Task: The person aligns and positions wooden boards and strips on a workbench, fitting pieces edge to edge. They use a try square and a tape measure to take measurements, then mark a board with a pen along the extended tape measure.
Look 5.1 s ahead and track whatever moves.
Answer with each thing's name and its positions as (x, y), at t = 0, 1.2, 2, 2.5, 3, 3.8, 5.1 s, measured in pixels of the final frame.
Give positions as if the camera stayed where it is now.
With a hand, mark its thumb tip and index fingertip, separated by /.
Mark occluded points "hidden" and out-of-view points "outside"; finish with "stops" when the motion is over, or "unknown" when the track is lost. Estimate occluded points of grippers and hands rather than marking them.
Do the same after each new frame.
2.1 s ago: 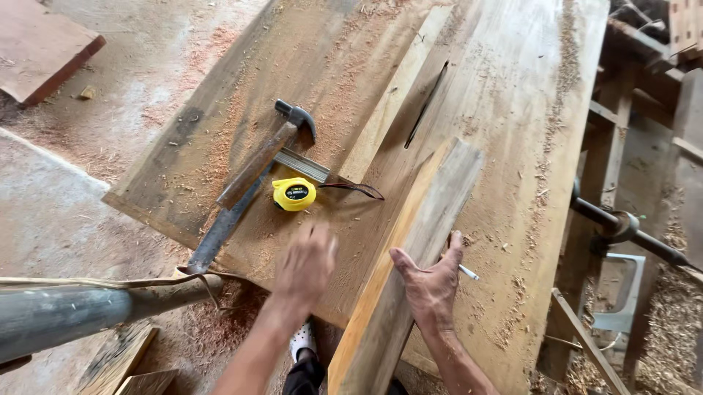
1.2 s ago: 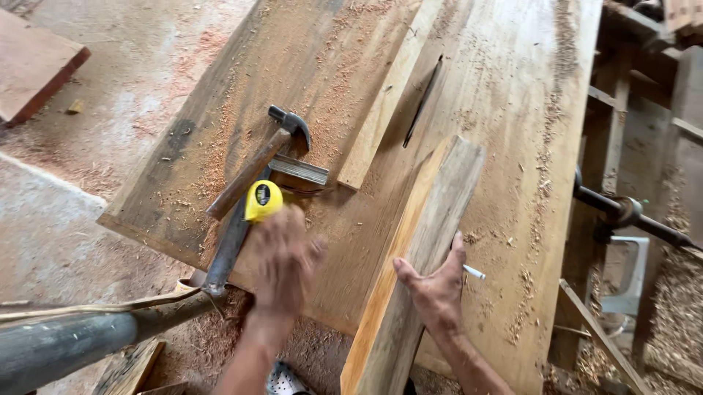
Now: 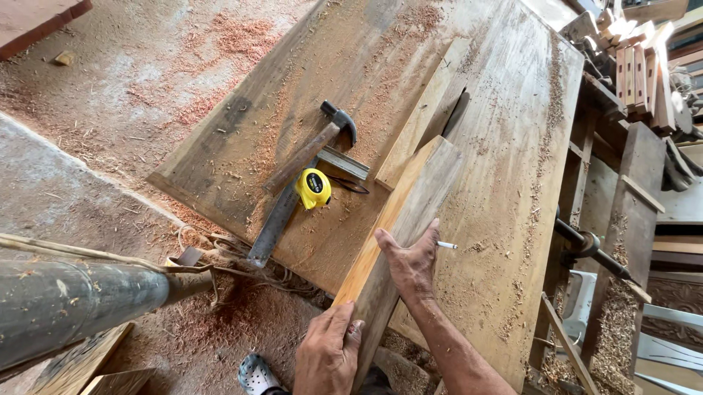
thick wooden board: (393, 247) (407, 186) (413, 169) (417, 162) (417, 157) (421, 152) (423, 148)
left hand: (360, 327)/(350, 303) (384, 259)/(372, 240) (390, 241)/(378, 222) (394, 230)/(381, 214) (395, 225)/(384, 206) (400, 213)/(390, 195) (405, 197)/(396, 183)
right hand: (375, 232)/(441, 220) (396, 176)/(453, 171) (400, 163)/(456, 160) (404, 156)/(459, 154) (406, 151)/(458, 147) (410, 142)/(461, 139) (416, 136)/(465, 128)

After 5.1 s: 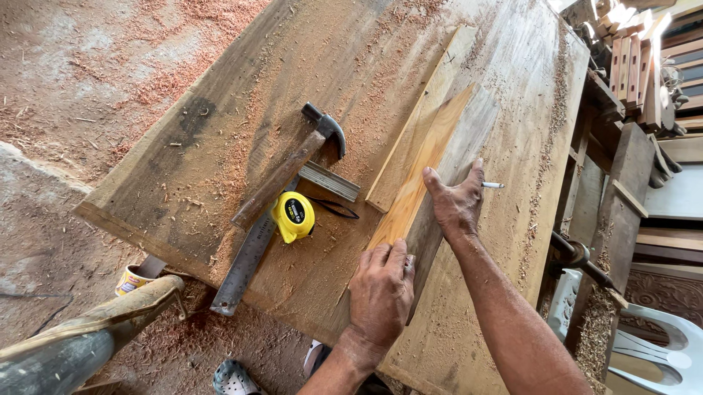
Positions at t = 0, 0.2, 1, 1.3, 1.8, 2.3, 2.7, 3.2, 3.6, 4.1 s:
thick wooden board: (434, 192) (435, 189) (438, 179) (439, 176) (440, 172) (444, 166) (445, 161) (450, 155) (451, 152) (455, 144)
left hand: (412, 264)/(401, 242) (414, 261)/(402, 240) (413, 255)/(404, 229) (418, 249)/(407, 224) (418, 245)/(408, 219) (421, 238)/(411, 214) (423, 231)/(413, 209) (427, 227)/(417, 204) (431, 221)/(420, 199) (429, 214)/(422, 192)
right hand: (424, 173)/(481, 161) (425, 170)/(483, 158) (427, 161)/(483, 151) (429, 159)/(483, 148) (430, 153)/(484, 143) (434, 149)/(487, 139) (435, 145)/(488, 135) (440, 141)/(491, 131) (441, 136)/(492, 127) (446, 127)/(496, 121)

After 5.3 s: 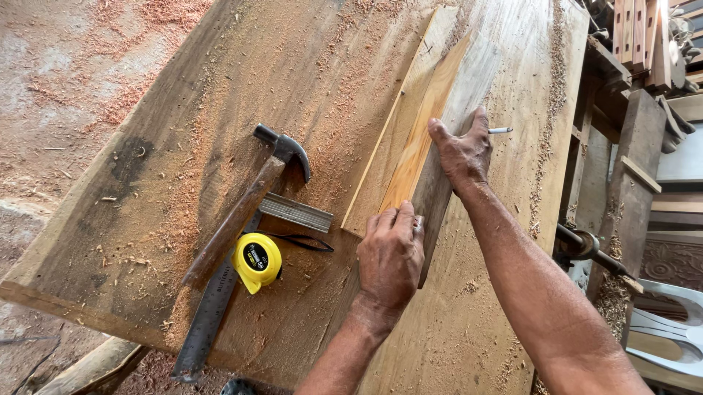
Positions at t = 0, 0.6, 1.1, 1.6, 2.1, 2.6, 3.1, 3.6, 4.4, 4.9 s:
thick wooden board: (439, 145) (443, 136) (446, 130) (451, 127) (453, 124) (459, 122) (452, 125) (455, 130) (456, 125) (457, 116)
left hand: (418, 228)/(406, 206) (421, 224)/(408, 196) (424, 216)/(412, 189) (426, 208)/(417, 184) (429, 201)/(419, 179) (434, 192)/(426, 179) (429, 195)/(421, 180) (433, 194)/(422, 174) (436, 186)/(426, 165) (437, 179)/(427, 160)
right hand: (426, 123)/(485, 108) (432, 117)/(488, 103) (434, 112)/(490, 98) (439, 110)/(492, 95) (441, 104)/(497, 88) (444, 99)/(500, 84) (443, 103)/(496, 88) (444, 100)/(491, 88) (445, 90)/(500, 75) (447, 87)/(498, 73)

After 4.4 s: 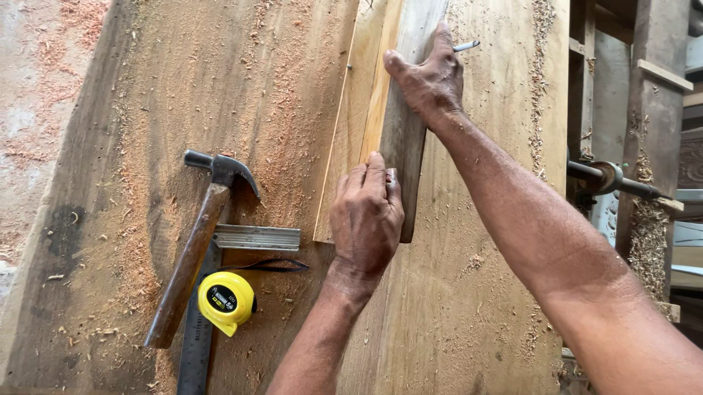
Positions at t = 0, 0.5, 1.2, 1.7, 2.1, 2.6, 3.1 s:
thick wooden board: (403, 93) (403, 83) (408, 74) (415, 96) (408, 99) (411, 100) (411, 91)
left hand: (391, 177)/(375, 154) (390, 168)/(374, 147) (391, 155)/(377, 134) (393, 162)/(383, 143) (399, 150)/(387, 132) (400, 142)/(390, 125) (405, 130)/(397, 111)
right hand: (383, 53)/(449, 13) (385, 48)/(447, 11) (390, 34)/outside (383, 70)/(427, 36) (379, 60)/(418, 41) (388, 63)/(392, 75) (388, 53)/(390, 70)

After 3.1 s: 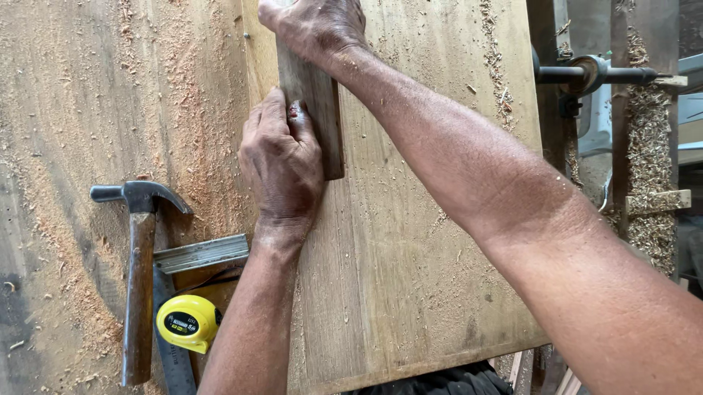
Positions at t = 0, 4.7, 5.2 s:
thick wooden board: (304, 49) (296, 3) outside
left hand: (296, 104)/(281, 84) (282, 30)/(270, 15) (282, 24)/(272, 12)

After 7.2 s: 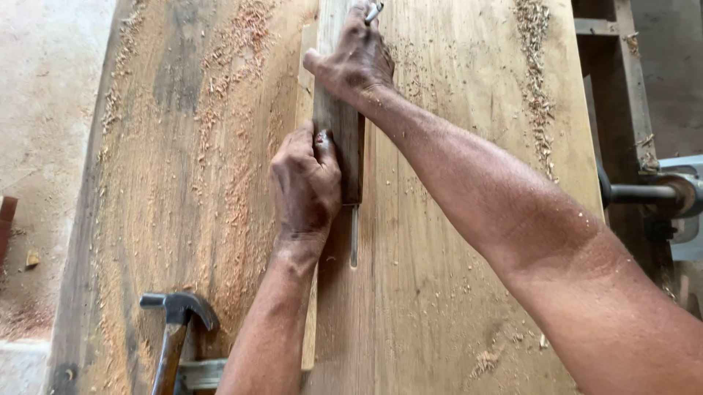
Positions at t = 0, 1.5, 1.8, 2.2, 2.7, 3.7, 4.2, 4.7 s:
thick wooden board: (341, 86) outside outside outside (503, 83) (507, 235) stops
claw hammer with wooden handle: (170, 349) hidden hidden hidden (144, 388) (128, 213) (293, 22) outside
left hand: (319, 135)/(320, 130) outside/(332, 3) outside (178, 131)/(174, 136) (177, 385)/(164, 378) (162, 241)/(150, 242) (297, 36)/(273, 39) outside
right hand: (312, 46)/outside outside outside outside (497, 96)/(527, 57) (247, 310)/(242, 286) (231, 310)/(237, 279) (232, 309)/(236, 275)

